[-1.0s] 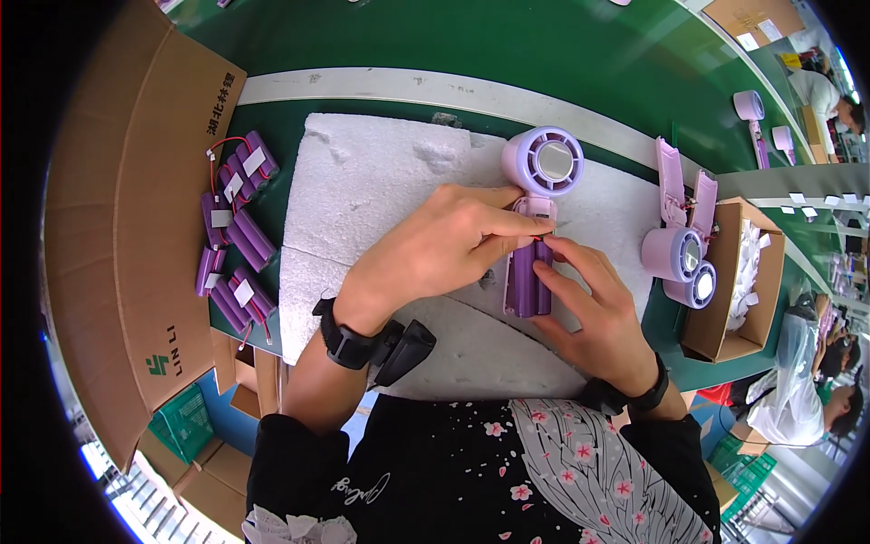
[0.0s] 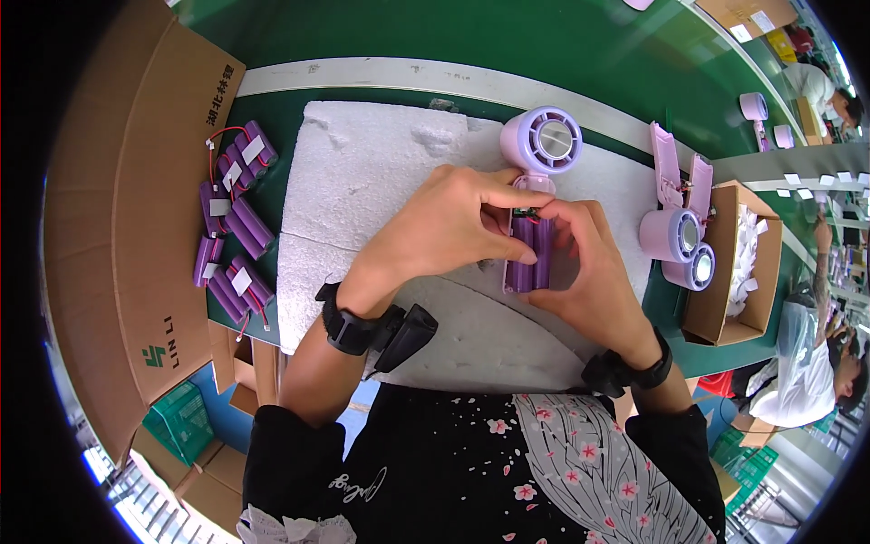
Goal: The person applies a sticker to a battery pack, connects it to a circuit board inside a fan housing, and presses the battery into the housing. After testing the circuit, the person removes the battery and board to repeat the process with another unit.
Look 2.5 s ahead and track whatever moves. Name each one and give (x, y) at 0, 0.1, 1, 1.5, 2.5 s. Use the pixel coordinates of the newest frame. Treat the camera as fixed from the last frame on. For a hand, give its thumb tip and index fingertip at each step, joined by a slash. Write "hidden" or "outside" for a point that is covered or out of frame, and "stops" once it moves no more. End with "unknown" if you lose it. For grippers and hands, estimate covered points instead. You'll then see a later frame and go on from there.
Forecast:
purple battery pack: (530, 256) (533, 256) (535, 265) (537, 267) (538, 271)
right hand: (531, 294)/(544, 212) (531, 294)/(545, 211) (537, 305)/(551, 224) (541, 302)/(554, 220) (545, 313)/(550, 246)

